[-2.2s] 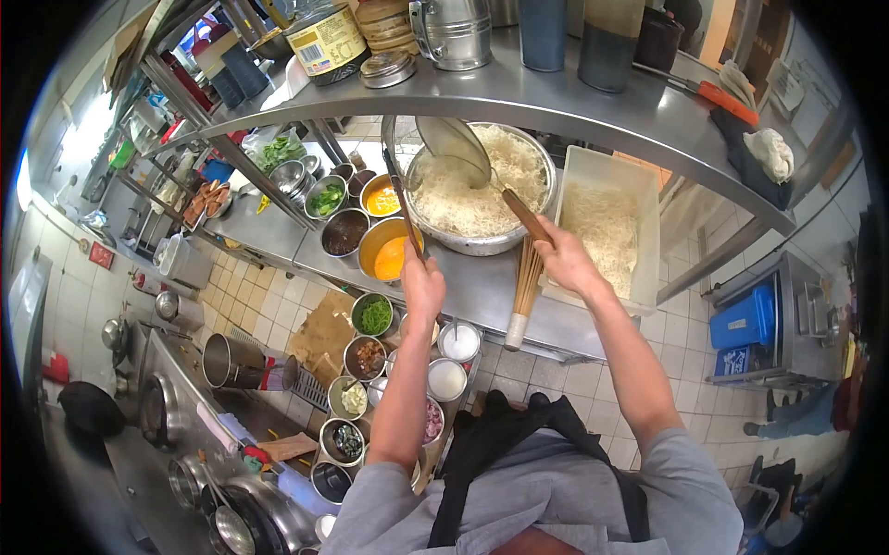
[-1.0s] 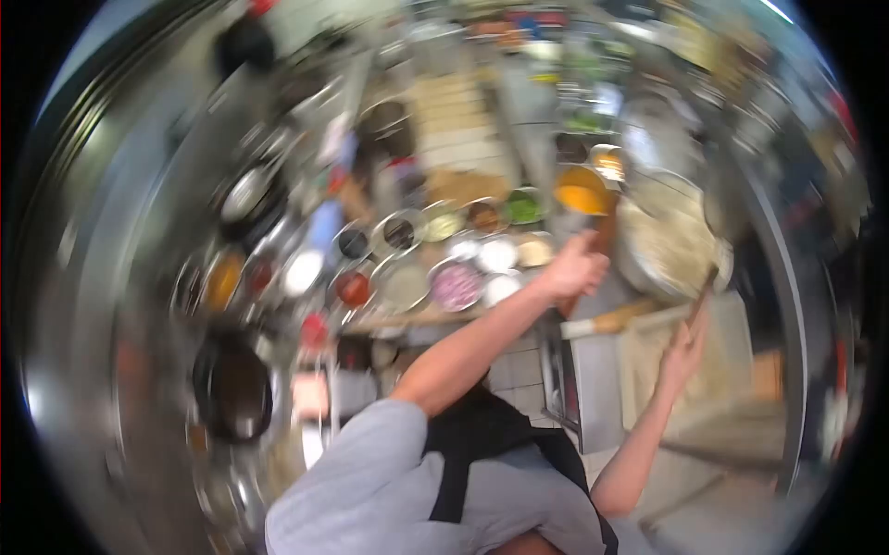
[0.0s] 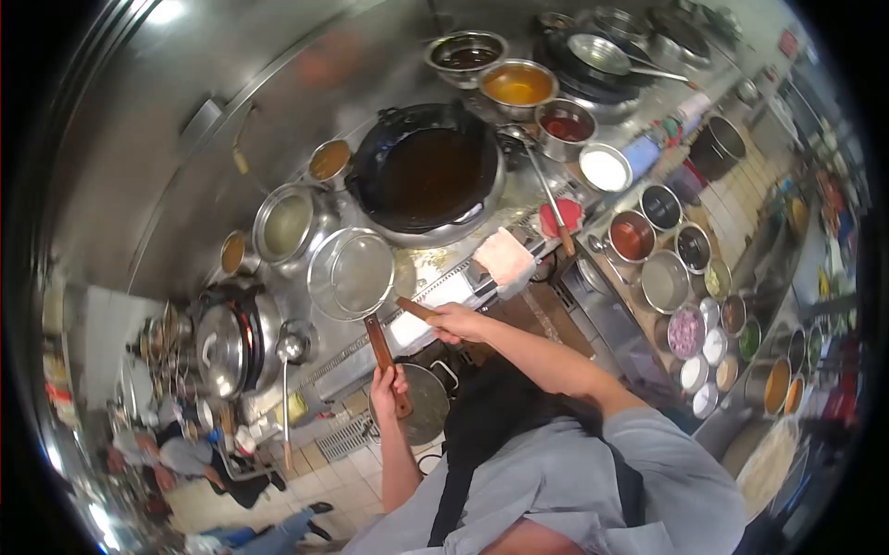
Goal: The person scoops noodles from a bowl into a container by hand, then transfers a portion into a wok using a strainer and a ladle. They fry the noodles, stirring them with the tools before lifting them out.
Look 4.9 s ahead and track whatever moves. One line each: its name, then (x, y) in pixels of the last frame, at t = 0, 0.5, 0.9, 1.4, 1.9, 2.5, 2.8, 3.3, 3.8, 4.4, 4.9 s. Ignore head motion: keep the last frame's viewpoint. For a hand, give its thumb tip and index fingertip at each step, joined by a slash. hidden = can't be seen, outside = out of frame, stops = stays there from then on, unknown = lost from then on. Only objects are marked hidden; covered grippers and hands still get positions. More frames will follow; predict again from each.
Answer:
long steel ladle: (539, 178) (555, 164) (545, 168) (798, 392) hidden hidden hidden hidden hidden (788, 514) hidden
left hand: (389, 368)/(389, 362) (399, 359)/(403, 361) (431, 314)/(426, 304) (577, 330)/(577, 321) (644, 381)/(644, 370) (637, 379)/(635, 369) (627, 373)/(624, 366) (728, 479)/(746, 472) (677, 455)/(684, 442) (624, 396)/(621, 386) (686, 486)/(697, 478)
right hand: (427, 323)/(428, 328) (569, 252)/(575, 242) (529, 218)/(533, 221) (695, 445)/(696, 441) unknown

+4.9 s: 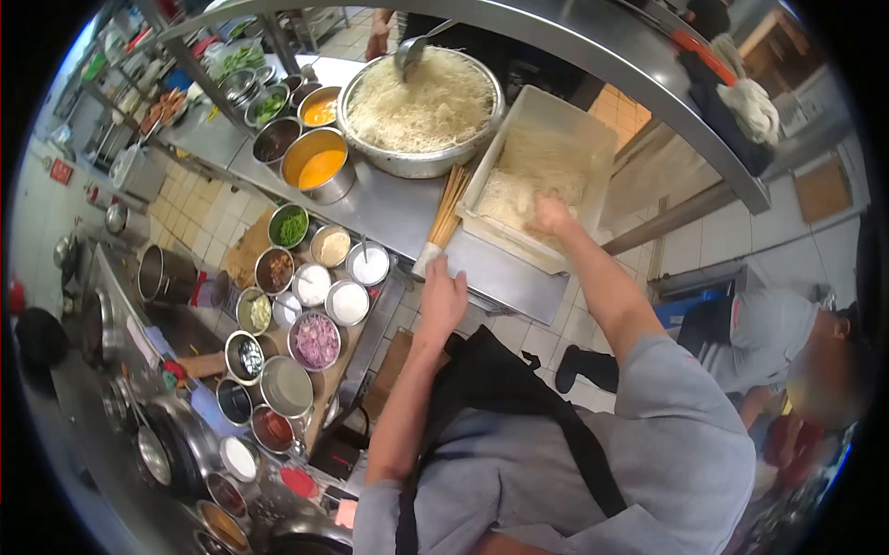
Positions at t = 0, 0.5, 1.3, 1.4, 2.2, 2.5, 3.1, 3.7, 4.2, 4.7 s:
white rectangular plastic noodle tub: (539, 180) (539, 180) (518, 203) (521, 205) (502, 207) stops
left hand: (461, 273)/(447, 256) (509, 238)/(490, 213) (409, 247)/(395, 223) (401, 248)/(388, 235) (425, 228)/(411, 219) (423, 232)/(402, 211) (423, 231)/(401, 212) (426, 231)/(405, 213) stops
right hand: (529, 224)/(538, 194) (529, 246)/(526, 217) (480, 250)/(504, 221) (475, 249)/(501, 222) (448, 259)/(437, 219) (479, 254)/(466, 203) (448, 256)/(436, 218) (486, 239)/(480, 198) (480, 193)/(480, 170) (476, 206)/(473, 191)

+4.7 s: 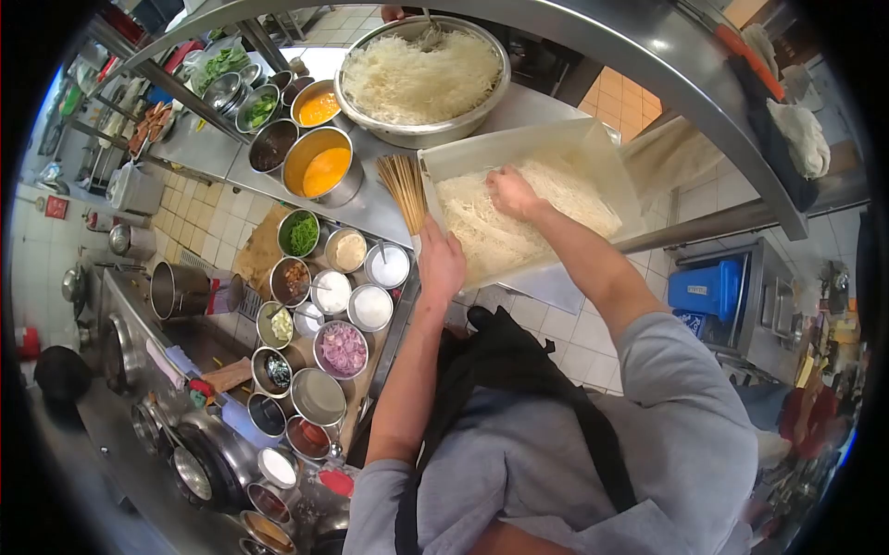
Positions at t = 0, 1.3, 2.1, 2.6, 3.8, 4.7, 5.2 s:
white rectangular plastic noodle tub: (528, 200) (522, 203) (522, 200) (523, 199) (515, 304) hidden hidden
handful of thin white noodles: hidden hidden (506, 195) (494, 183) (484, 222) outside outside
left hand: (451, 233)/(427, 213) (451, 234)/(426, 213) (452, 234)/(427, 216) (448, 235)/(418, 219) (462, 494)/(455, 490) (495, 551)/(498, 544) (516, 551)/(519, 546)
right hand: (495, 198)/(491, 181) (480, 219)/(487, 169) (474, 253)/(469, 201) (506, 217)/(498, 186) (474, 287)/(459, 264) outside outside

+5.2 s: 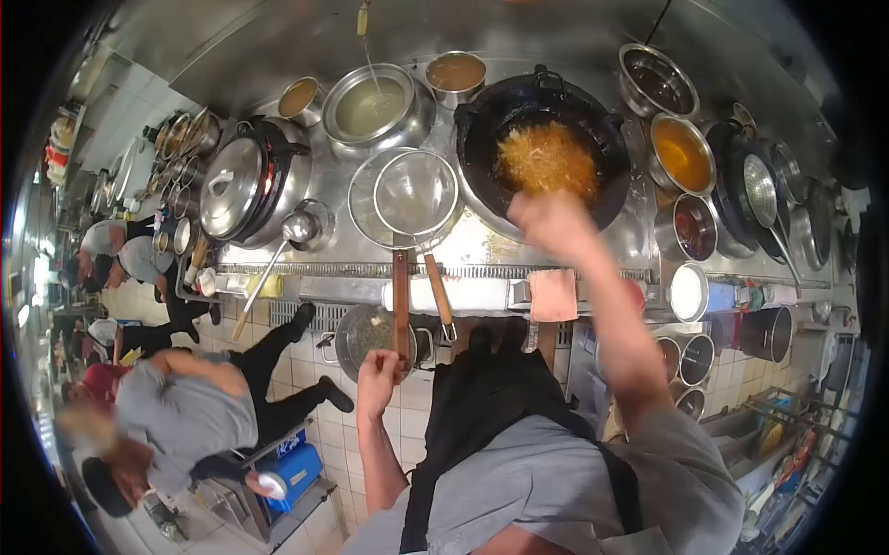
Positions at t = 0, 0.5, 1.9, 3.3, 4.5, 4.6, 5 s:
large mesh strainer with dark wooden handle: (394, 236) (397, 229) (391, 226) (487, 129) (507, 113) (505, 112) (523, 131)
small mesh skimmer with light wooden handle: (418, 205) (402, 199) (558, 164) (565, 143) (581, 125) (575, 131) (584, 181)
handful of thin white noodles: (547, 161) (547, 161) (547, 171) (559, 165) (554, 169) (554, 174) (568, 192)
left hand: (394, 358)/(390, 350) (406, 325)/(410, 326) (380, 322)/(387, 326) (485, 256)/(477, 246) (488, 219)/(482, 200) (483, 229)/(475, 212) (474, 300)/(465, 279)
right hand: (511, 212)/(526, 222) (440, 299)/(439, 310) (624, 283)/(632, 250) (623, 298)/(634, 265) (646, 238)/(644, 214) (648, 245)/(649, 216) (655, 328)/(662, 296)

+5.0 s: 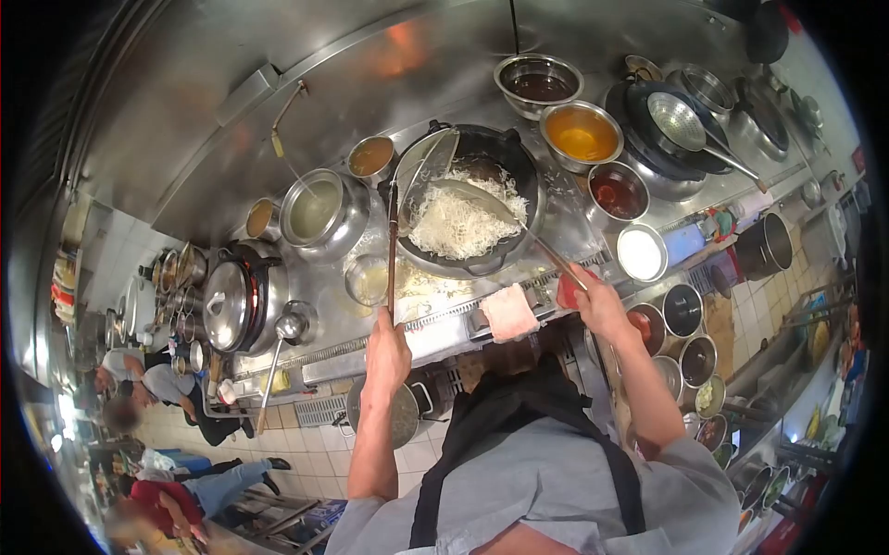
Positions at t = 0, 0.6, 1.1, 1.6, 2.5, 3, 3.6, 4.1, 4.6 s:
large mesh strainer with dark wooden handle: (410, 187) (412, 197) (379, 198) (388, 187) (400, 171) (381, 173) (417, 174) (409, 191) (410, 207)
small mesh skimmer with light wooden handle: (486, 203) (497, 198) (464, 199) (463, 176) (492, 178) (468, 200) (483, 162) (485, 199) (515, 198)
handful of thin white noodles: (464, 218) (465, 215) (460, 215) (460, 211) (502, 251) (462, 213) (463, 204) (472, 216) (472, 205)
left hand: (399, 330)/(389, 316) (408, 325)/(400, 315) (386, 306)/(380, 300) (388, 304)/(380, 294) (378, 284)/(370, 248) (371, 278)/(365, 264) (415, 262)/(407, 253) (398, 308)/(388, 297) (414, 313)/(408, 305)
right hand: (583, 295)/(575, 264) (589, 279)/(582, 249) (545, 274)/(540, 240) (555, 258)/(544, 226) (510, 299)/(517, 267) (529, 289)/(524, 255) (542, 243)/(541, 218) (584, 272)/(570, 241) (542, 281)/(545, 255)

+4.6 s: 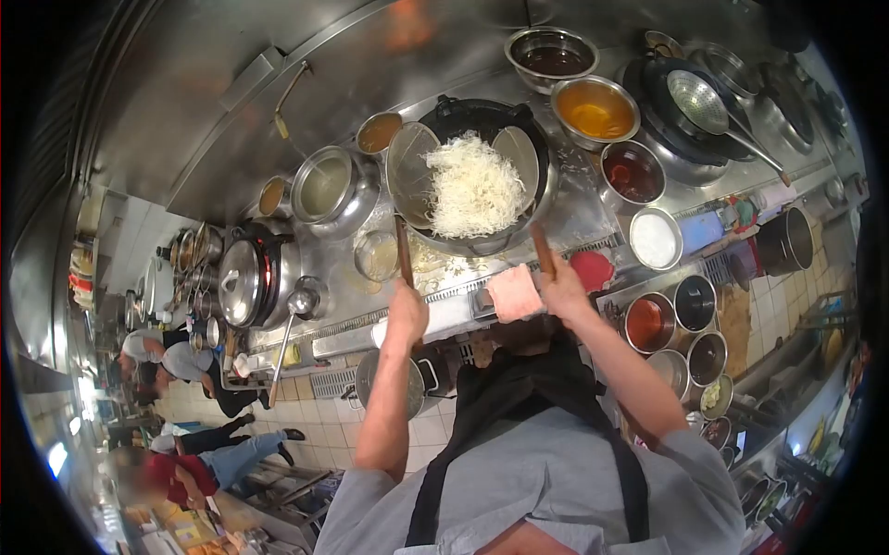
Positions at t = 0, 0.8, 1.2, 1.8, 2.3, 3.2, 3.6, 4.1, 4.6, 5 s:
large mesh strainer with dark wooden handle: (410, 187) (418, 198) (400, 205) (386, 216) (428, 226) (398, 162) (378, 136) (369, 145) (329, 243) (342, 283)
small mesh skimmer with light wooden handle: (518, 178) (445, 182) (491, 158) (425, 181) (424, 193) (463, 213) (474, 177) (461, 154) (432, 153) (344, 201)
handful of thin white noodles: (472, 185) (465, 191) (452, 200) (416, 210) (435, 206) (400, 134) (385, 105) (371, 117) (325, 217) (335, 260)
left hand: (413, 295)/(407, 285) (426, 267)/(428, 267) (386, 287)/(388, 285) (408, 261)/(413, 264) (424, 265)/(432, 269) (374, 232)/(390, 227) (350, 205)/(368, 198) (340, 228)/(356, 220) (330, 325)/(335, 320) (357, 342)/(360, 340)
right hand: (545, 265)/(549, 238) (516, 284)/(506, 247) (543, 286)/(547, 248) (449, 284)/(463, 247) (492, 288)/(479, 249) (485, 281)/(483, 276) (522, 226)/(523, 227) (518, 217)/(516, 215) (506, 234)/(510, 215) (432, 267)/(425, 237)

